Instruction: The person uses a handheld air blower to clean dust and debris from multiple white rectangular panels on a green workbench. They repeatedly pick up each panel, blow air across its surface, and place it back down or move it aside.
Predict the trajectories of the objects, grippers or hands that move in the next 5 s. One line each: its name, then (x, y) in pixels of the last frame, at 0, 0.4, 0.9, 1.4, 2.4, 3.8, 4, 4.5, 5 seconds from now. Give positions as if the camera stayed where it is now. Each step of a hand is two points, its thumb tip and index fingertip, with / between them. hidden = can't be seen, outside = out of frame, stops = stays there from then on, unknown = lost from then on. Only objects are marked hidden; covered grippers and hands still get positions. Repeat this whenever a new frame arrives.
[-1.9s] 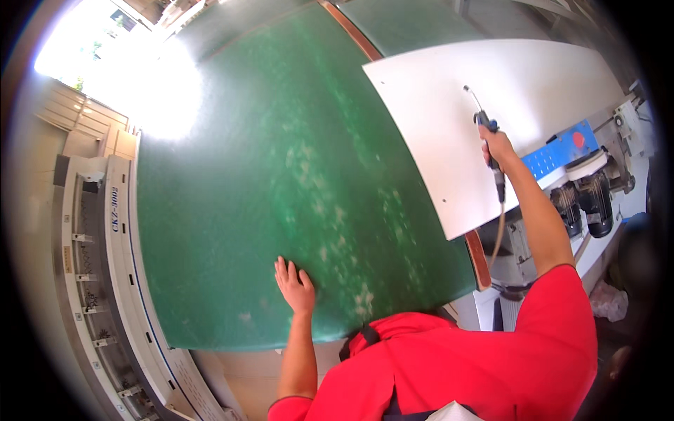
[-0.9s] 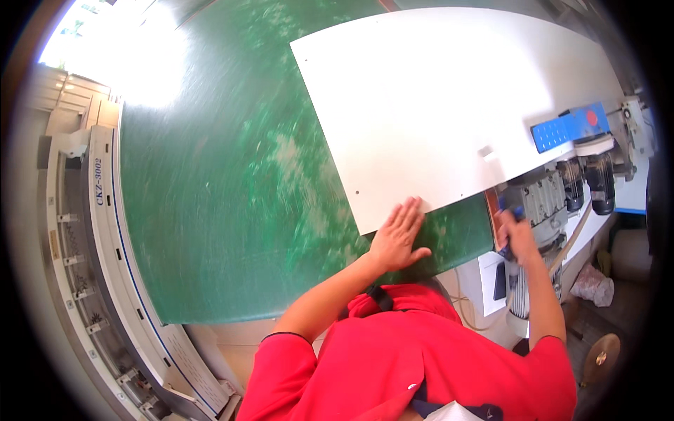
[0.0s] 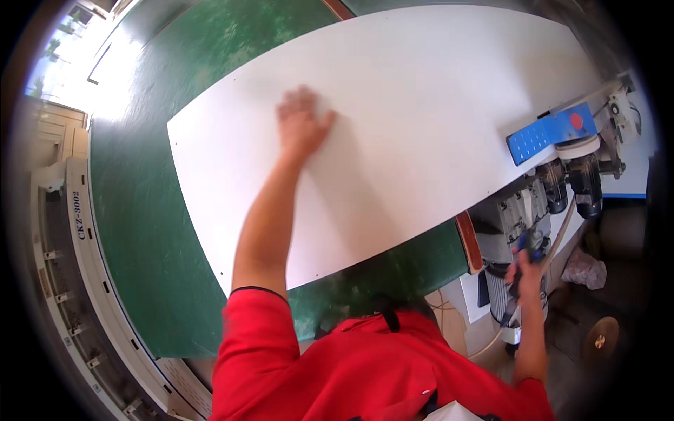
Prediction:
blue and black air blow gun: (526, 253) (488, 244) (435, 229) (506, 234) (436, 204) (539, 219) (540, 194) (563, 260) (542, 250)
large white rectangular panel: (395, 132) (348, 139) (322, 159) (333, 157) (327, 150) (365, 138) (365, 131) (352, 131) (342, 134)
left hand: (331, 119)/(311, 98) (173, 166)/(158, 178) (375, 88)/(352, 63) (220, 120)/(199, 116) (279, 63)/(264, 53) (311, 48)/(291, 36) (345, 39)/(322, 23) (354, 23)/(332, 8) (353, 25)/(337, 11)
right hand: (520, 258)/(511, 261) (489, 257)/(482, 257) (453, 234)/(450, 231) (490, 259)/(485, 263) (461, 205)/(456, 210) (522, 231)/(514, 237) (524, 210)/(517, 217) (566, 259)/(556, 257) (538, 265)/(533, 265)

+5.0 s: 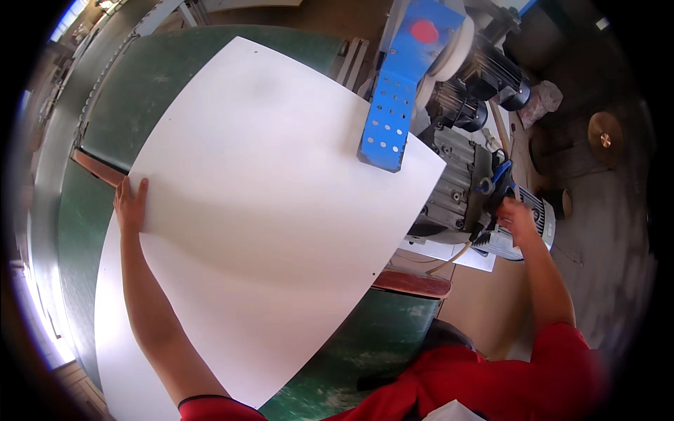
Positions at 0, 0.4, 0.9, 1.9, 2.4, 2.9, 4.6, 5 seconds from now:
large white rectangular panel: (237, 258) (238, 282) (188, 374) outside outside (418, 420) (555, 411) (566, 417)
left hand: (143, 180)/(125, 177) (155, 212)/(135, 204) (296, 386)/(273, 398) outside outside outside unknown
right hand: (507, 196)/(501, 200) (366, 161)/(354, 142) (248, 173)/(236, 145) (386, 417)/(380, 408) (460, 398)/(458, 389) (356, 368)/(360, 373) outside outside

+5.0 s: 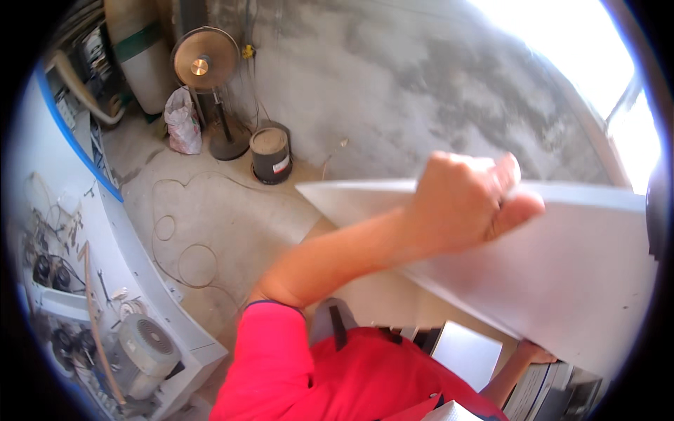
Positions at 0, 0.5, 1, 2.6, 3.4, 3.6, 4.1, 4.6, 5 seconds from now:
blue and black air blow gun: hidden hidden hidden hidden hidden (82, 355) (82, 355) (88, 342) (91, 340)
large white rectangular panel: (558, 263) (567, 213) (556, 172) (558, 116) (541, 194) (541, 194) hidden hidden hidden
left hand: (535, 202)/(491, 184) (502, 120)/(488, 132) (502, 123)/(490, 134) (475, 142)/(472, 144) (391, 280)/(390, 281) (322, 361)/(320, 361) outside outside unknown
right hand: (562, 342)/(564, 326) (558, 281)/(555, 272) (553, 261)/(551, 254) (525, 269)/(518, 269) (291, 353)/(289, 348) (222, 349)/(224, 345) (147, 385)/(150, 384) (91, 353)/(96, 346) (94, 346)/(96, 342)

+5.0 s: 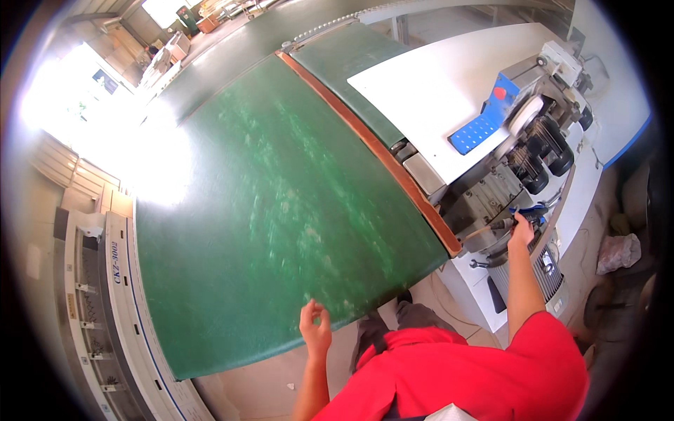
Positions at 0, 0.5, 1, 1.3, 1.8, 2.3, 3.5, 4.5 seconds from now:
blue and black air blow gun: (526, 217) (547, 219) (427, 168) (497, 200) (469, 239) (412, 224) (437, 158) (462, 198)
large white rectangular panel: (453, 84) (453, 84) (412, 116) (412, 144) (390, 170) (359, 170) (346, 181) (346, 188)
left hand: (323, 312)/(315, 301) (330, 258)/(328, 246) (357, 183)/(343, 167) (303, 143)/(287, 135) (312, 152)/(298, 138) (286, 156)/(276, 146) (251, 146)/(241, 143) (250, 152)/(237, 151)
right hand: (515, 213)/(517, 216) (558, 210)/(552, 206) (424, 198)/(430, 194) (486, 218)/(490, 218) (462, 263)/(468, 262) (423, 236)/(428, 231) (444, 179)/(448, 182) (457, 224)/(463, 227)

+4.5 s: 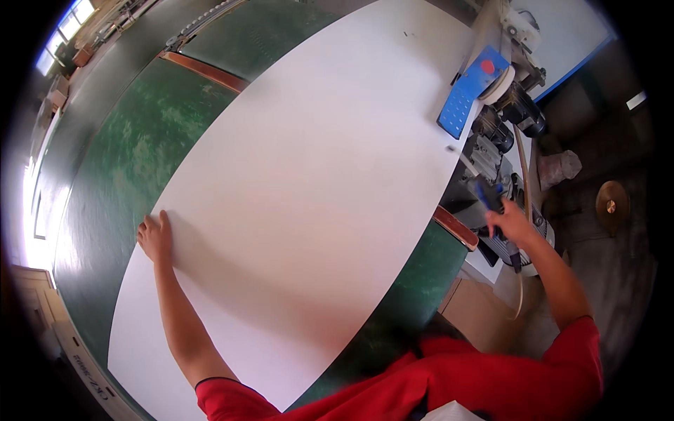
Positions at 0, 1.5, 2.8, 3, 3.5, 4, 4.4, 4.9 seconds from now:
blue and black air blow gun: (489, 197) (431, 90) (526, 189) (521, 185) (516, 159) hidden hidden hidden
large white rectangular panel: (305, 210) hidden (299, 176) (303, 178) (308, 200) (232, 257) (243, 368) outside
right hand: (483, 223)/(486, 223) (434, 98)/(437, 101) (524, 190)/(522, 191) (518, 190)/(514, 191) (457, 152)/(452, 142) (334, 125)/(329, 103) (359, 224)/(356, 192) (414, 314)/(407, 309)

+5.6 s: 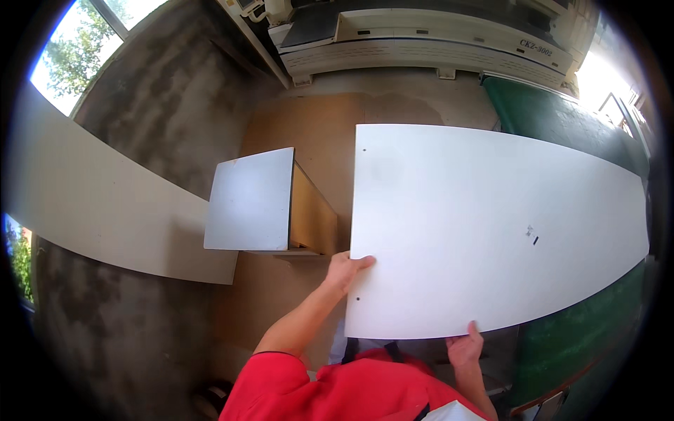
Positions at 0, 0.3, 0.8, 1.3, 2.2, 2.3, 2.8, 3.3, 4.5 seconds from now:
large white rectangular panel: (505, 226) (429, 260) (388, 278) (354, 283) (116, 364) (109, 374) (77, 339) (75, 293) (71, 215)
left hand: (371, 258)/(370, 258) (235, 272)/(235, 274) (367, 190)/(353, 200) (349, 188)/(313, 207) unknown
right hand: (483, 319)/(475, 310) (513, 330)/(503, 323) (432, 365)/(416, 353) (462, 322)/(443, 314) (207, 235)/(213, 207) (147, 241)/(161, 215) (89, 225)/(92, 221) (104, 196)/(107, 190) (135, 163)/(137, 161)

